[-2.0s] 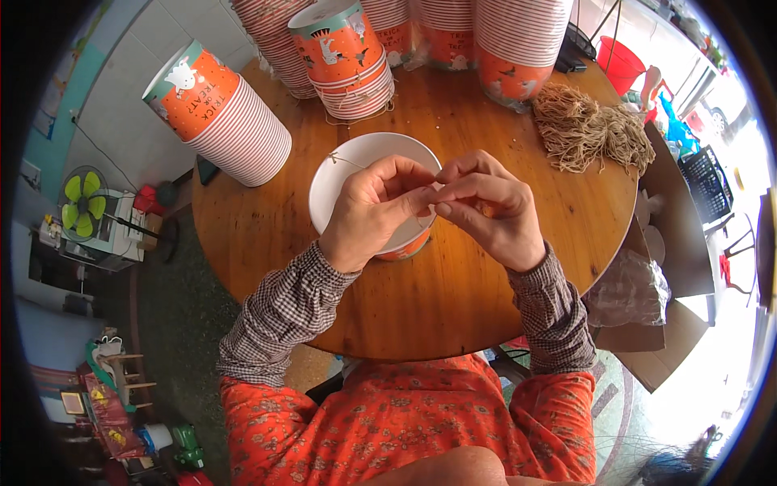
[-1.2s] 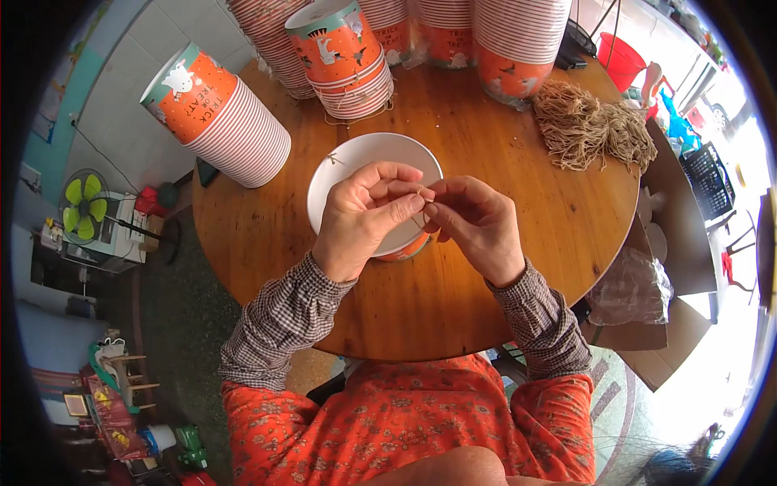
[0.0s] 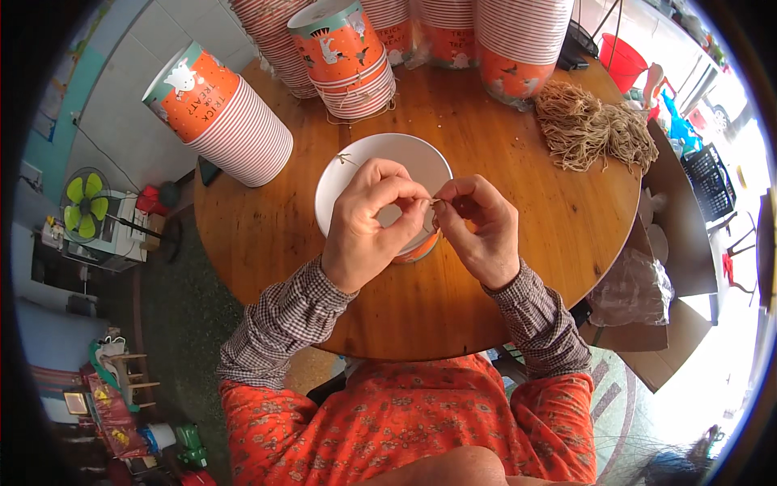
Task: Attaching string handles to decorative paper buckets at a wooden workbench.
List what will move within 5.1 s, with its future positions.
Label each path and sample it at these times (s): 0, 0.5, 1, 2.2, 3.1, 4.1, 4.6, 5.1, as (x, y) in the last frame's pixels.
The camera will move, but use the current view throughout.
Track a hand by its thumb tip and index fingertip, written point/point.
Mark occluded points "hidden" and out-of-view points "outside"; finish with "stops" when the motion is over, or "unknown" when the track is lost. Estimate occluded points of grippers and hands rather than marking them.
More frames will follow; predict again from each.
piece of tan string: (432, 202) (426, 198) (432, 202) (428, 189) (433, 204) (414, 196) (423, 189) (440, 146)
left hand: (419, 205)/(423, 196) (410, 190)/(426, 196) (430, 207)/(435, 203) (422, 208)/(429, 205) (423, 219)/(427, 217) (416, 224)/(414, 217) (400, 238)/(391, 233) (402, 254)/(397, 250)
right hand: (438, 209)/(442, 200) (430, 212)/(435, 199) (441, 199)/(441, 196) (447, 197)/(444, 190) (444, 193)/(442, 189) (434, 216)/(421, 197) (442, 205)/(423, 178) (461, 125)/(457, 111)

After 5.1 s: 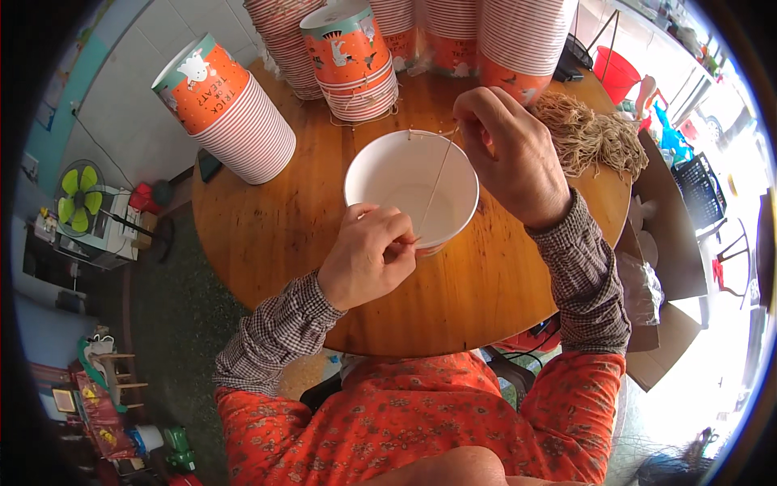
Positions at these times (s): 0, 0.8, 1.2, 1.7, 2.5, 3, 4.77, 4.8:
orange Halloween paper bucket: (410, 191) (379, 74) outside (330, 28) (335, 37) (338, 33) outside outside
piece of tan string: (448, 146) (333, 73) (315, 31) hidden hidden hidden hidden hidden
left hand: (406, 249)/(402, 245) (353, 143)/(342, 122) (342, 194)/(335, 169) (353, 202)/(349, 181) (359, 208)/(353, 189) (362, 210)/(359, 192) (367, 218)/(364, 201) (366, 218)/(363, 201)
right hand: (469, 127)/(467, 114) (460, 109)/(461, 102) outside (334, 6)/(330, 4) (335, 21)/(340, 12) (345, 7)/(344, 6) outside outside

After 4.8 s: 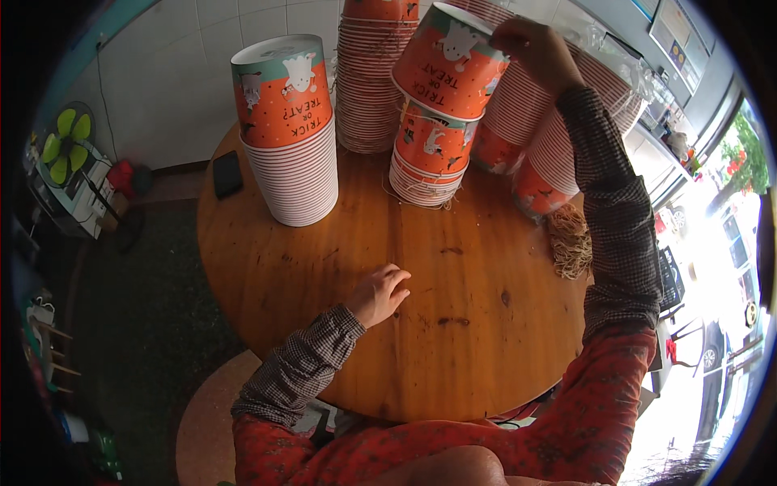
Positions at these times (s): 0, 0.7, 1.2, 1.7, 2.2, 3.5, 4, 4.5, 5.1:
orange Halloween paper bucket: (450, 63) (437, 124) (439, 128) (437, 129) (438, 127) (438, 125) (438, 125) (435, 104) (465, 63)
small stack of nested orange paper buckets: (433, 143) (433, 143) (433, 143) (433, 143) (433, 143) (433, 143) (433, 143) (482, 139) (526, 99)
left hand: (407, 292)/(406, 274) (407, 294)/(407, 276) (406, 291)/(408, 274) (405, 289)/(406, 272) (408, 289)/(407, 273) (379, 208)/(373, 189) (383, 142)/(372, 146) (392, 134)/(387, 129) (404, 44)/(400, 41)
right hand: (500, 40)/(497, 38) (449, 106)/(454, 104) (452, 109)/(455, 109) (446, 108)/(452, 103) (449, 110)/(455, 105) (479, 120)/(481, 121) (468, 144)/(453, 153) (463, 129)/(458, 130) (529, 59)/(519, 52)

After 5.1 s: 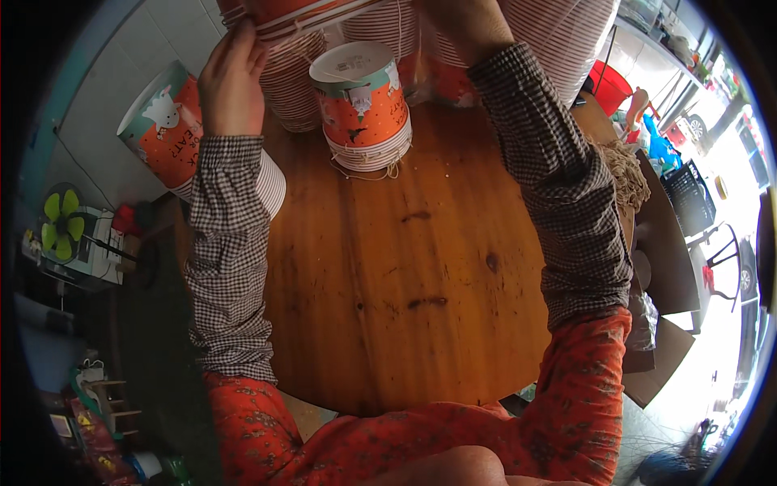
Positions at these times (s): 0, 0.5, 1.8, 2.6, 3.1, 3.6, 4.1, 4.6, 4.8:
orange Halloween paper bucket: (310, 6) (324, 36) (356, 81) (354, 88) stops
small stack of nested orange paper buckets: (316, 18) (333, 73) (364, 120) (362, 124) stops
orange Halloween paper bucket: (164, 126) (164, 126) (164, 126) (169, 136) (156, 125) (172, 86) (393, 223) (421, 205) (421, 205)
left hand: (240, 26)/(250, 19) (274, 87)/(277, 75) (329, 127)/(318, 115) (337, 240)/(327, 221) (310, 232)/(292, 211) (318, 228)/(307, 211) (341, 262)/(311, 226) (350, 265)/(338, 233) (344, 262)/(336, 232)
right hand: outside (388, 53)/(393, 33) (399, 113)/(404, 98) (146, 115)/(145, 101) (130, 90)/(141, 80) unknown

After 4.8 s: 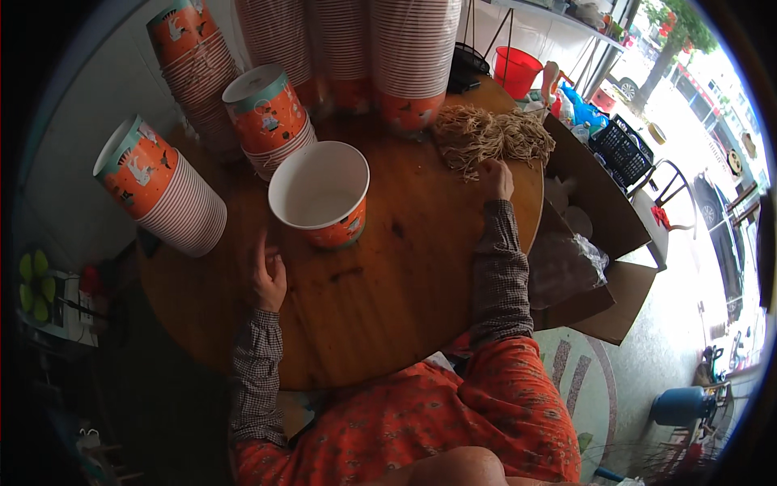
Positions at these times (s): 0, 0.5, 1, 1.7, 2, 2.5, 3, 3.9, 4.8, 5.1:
piece of tan string: hidden (472, 165) (427, 196) (401, 215) (385, 216) (379, 223) (380, 229) (379, 227) (377, 230) (397, 212)
left hand: (276, 256)/(264, 229) (279, 259)/(268, 233) (343, 257)/(343, 234) (332, 253)/(335, 247) (306, 246)/(308, 242) (327, 252)/(328, 249) (324, 253)/(330, 270) (332, 256)/(328, 255) (328, 257)/(328, 251) (312, 253)/(299, 233)
right hand: (481, 165)/(483, 166) (472, 168)/(476, 172) (385, 245)/(386, 242) (352, 237)/(348, 237) (341, 246)/(340, 244) (345, 255)/(340, 252) (344, 257)/(345, 255) (348, 260)/(349, 255) (346, 259)/(347, 260) (363, 222)/(364, 232)

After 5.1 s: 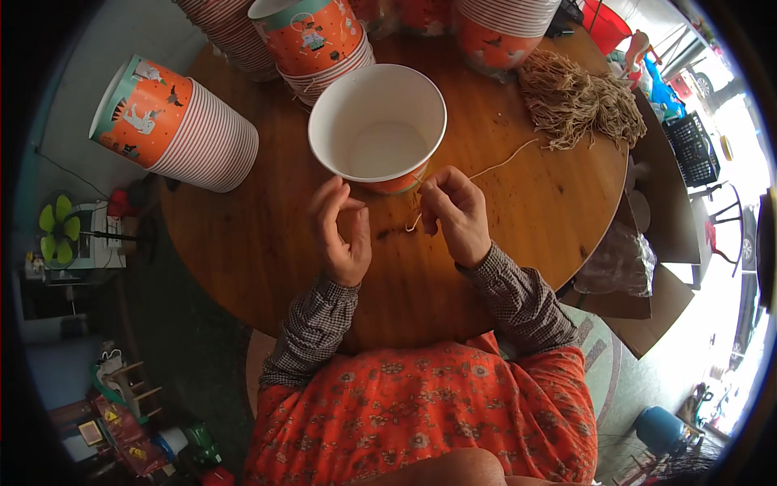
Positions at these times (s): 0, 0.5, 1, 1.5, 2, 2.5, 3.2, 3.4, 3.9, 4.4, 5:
orange Halloween paper bucket: (378, 128) (351, 142) (367, 143) (370, 147) (349, 167) (345, 164) (369, 170) stops
piece of tan string: (474, 177) (479, 176) (480, 178) (479, 178) (472, 179) (473, 178) (485, 184) (492, 186) (495, 187) (445, 184) (435, 189)
left hand: (359, 208)/(345, 186) (362, 192)/(350, 192) (375, 204)/(363, 207) (382, 211)/(371, 209) (379, 217)/(383, 198) (397, 185)/(399, 178) (422, 194)/(426, 170) (417, 198)/(423, 173) (422, 192)/(420, 184) (426, 178)/(423, 179) (421, 172)/(426, 182)
right hand: (428, 182)/(428, 194) (421, 188)/(420, 186) (419, 192)/(418, 192) (416, 193)/(418, 194) (413, 196)/(412, 197) (416, 192)/(415, 193) (424, 198)/(423, 187) (433, 195)/(428, 188) (431, 193)/(427, 184) (454, 191)/(455, 178) (441, 192)/(443, 180)

